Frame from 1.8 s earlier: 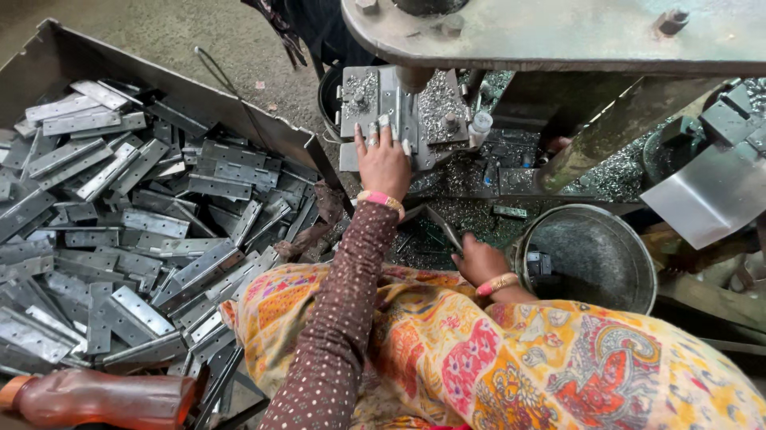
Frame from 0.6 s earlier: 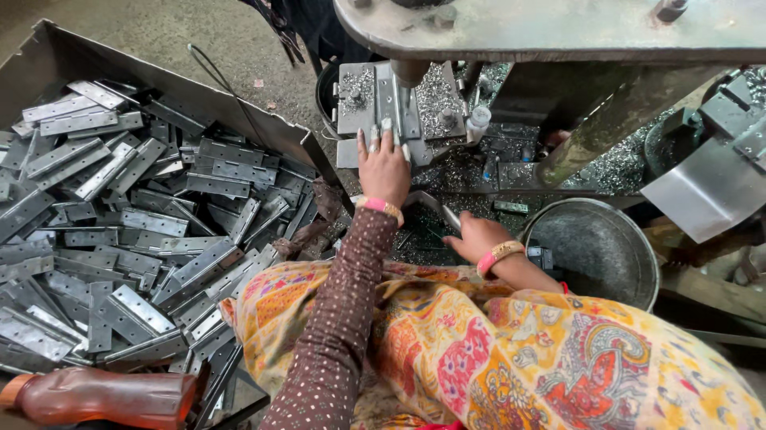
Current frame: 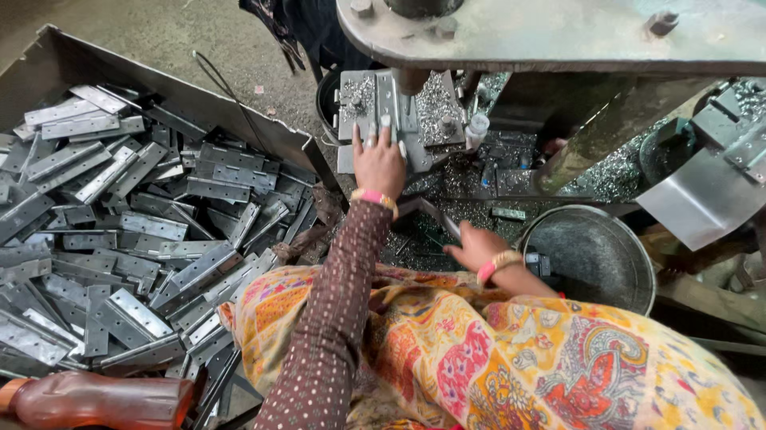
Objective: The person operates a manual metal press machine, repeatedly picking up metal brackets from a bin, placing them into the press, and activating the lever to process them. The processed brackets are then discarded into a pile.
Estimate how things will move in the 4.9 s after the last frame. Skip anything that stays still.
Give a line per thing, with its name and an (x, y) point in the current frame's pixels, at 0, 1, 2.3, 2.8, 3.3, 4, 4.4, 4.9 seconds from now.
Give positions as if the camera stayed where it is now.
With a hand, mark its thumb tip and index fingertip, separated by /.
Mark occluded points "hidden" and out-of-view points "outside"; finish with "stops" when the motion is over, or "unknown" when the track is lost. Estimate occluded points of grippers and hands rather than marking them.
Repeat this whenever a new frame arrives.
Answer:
bent metal press lever: (443, 220) (429, 211) (435, 221) (435, 226) stops
steel hinge bracket: (396, 109) (382, 91) (382, 91) (382, 91) hidden hidden hidden hidden
steel hinge bracket: hidden (202, 254) (395, 155) (389, 131) (392, 120) (389, 127) (389, 125) (387, 114)
left hand: (397, 152)/(392, 155) (204, 256)/(201, 233) (407, 190)/(389, 178) (399, 169)/(386, 161) (392, 155)/(387, 145) (395, 171)/(380, 158) (395, 168)/(385, 161) (393, 159)/(387, 156)

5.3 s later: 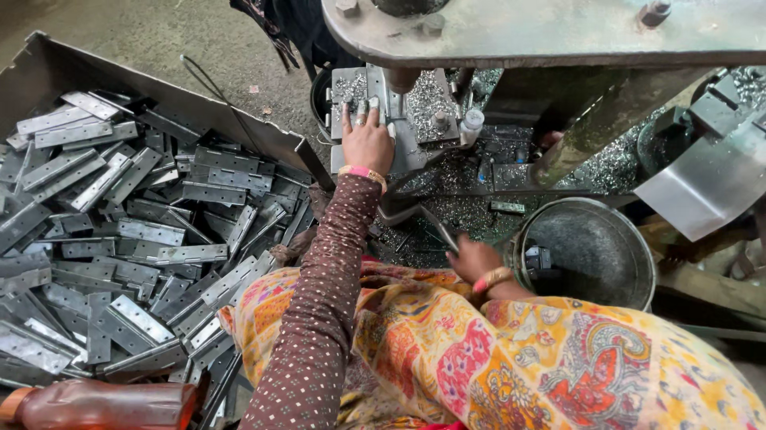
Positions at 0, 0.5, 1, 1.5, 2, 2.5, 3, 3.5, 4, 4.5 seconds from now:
bent metal press lever: (436, 223) (434, 222) (432, 224) (427, 224) (432, 232) (436, 221) (435, 217) (432, 223) (431, 221) (431, 204)
steel hinge bracket: (384, 96) (389, 127) (388, 145) (359, 147) (388, 147) (387, 127) (391, 127) (388, 108) (374, 94) (382, 91)
left hand: (384, 131)/(381, 134) (396, 172)/(389, 161) (384, 162)/(374, 160) (367, 174)/(346, 163) (392, 176)/(381, 172) (390, 158)/(383, 158) (397, 164)/(388, 163) (395, 160)/(390, 157) (385, 146)/(381, 145) (217, 242)/(216, 235)
right hand: (449, 253)/(462, 246) (442, 243)/(458, 225) (439, 236)/(458, 213) (435, 256)/(451, 236) (444, 252)/(455, 246) (444, 251)/(461, 239) (445, 251)/(462, 238) (443, 254)/(457, 239) (442, 250)/(456, 246) (444, 238)/(463, 224)

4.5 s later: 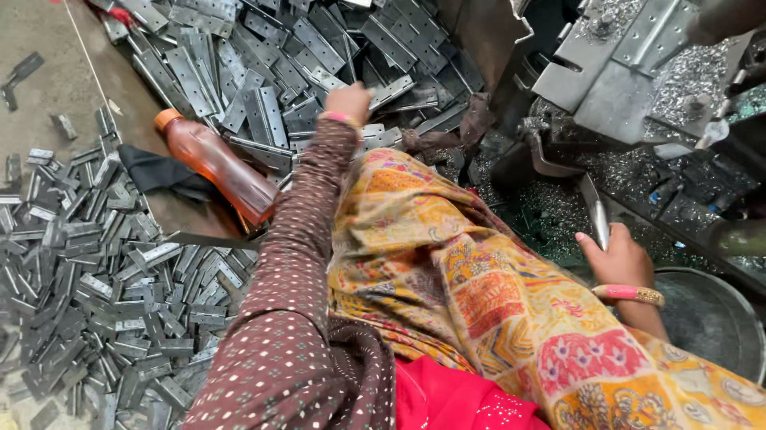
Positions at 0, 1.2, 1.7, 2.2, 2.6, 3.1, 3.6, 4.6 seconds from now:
bent metal press lever: (590, 195) (591, 208) (584, 210) (577, 215) (583, 212) (591, 208) (574, 218) (591, 212)
steel hinge bracket: hidden (589, 85) (608, 118) (618, 95) (629, 77) (638, 73) (641, 70) (605, 145)
left hand: (367, 106)/(369, 99) (565, 103)/(583, 75) (587, 156)/(581, 136) (586, 141)/(579, 126) (602, 110)/(600, 98) (599, 129)/(588, 126) (603, 115)/(597, 112) (583, 166)/(588, 152)
right hand: (580, 236)/(607, 235) (578, 239)/(602, 239) (568, 243)/(599, 243) (568, 251)/(587, 250) (574, 248)/(597, 249) (574, 246)/(601, 248) (564, 252)/(588, 254) (590, 233)/(622, 228)

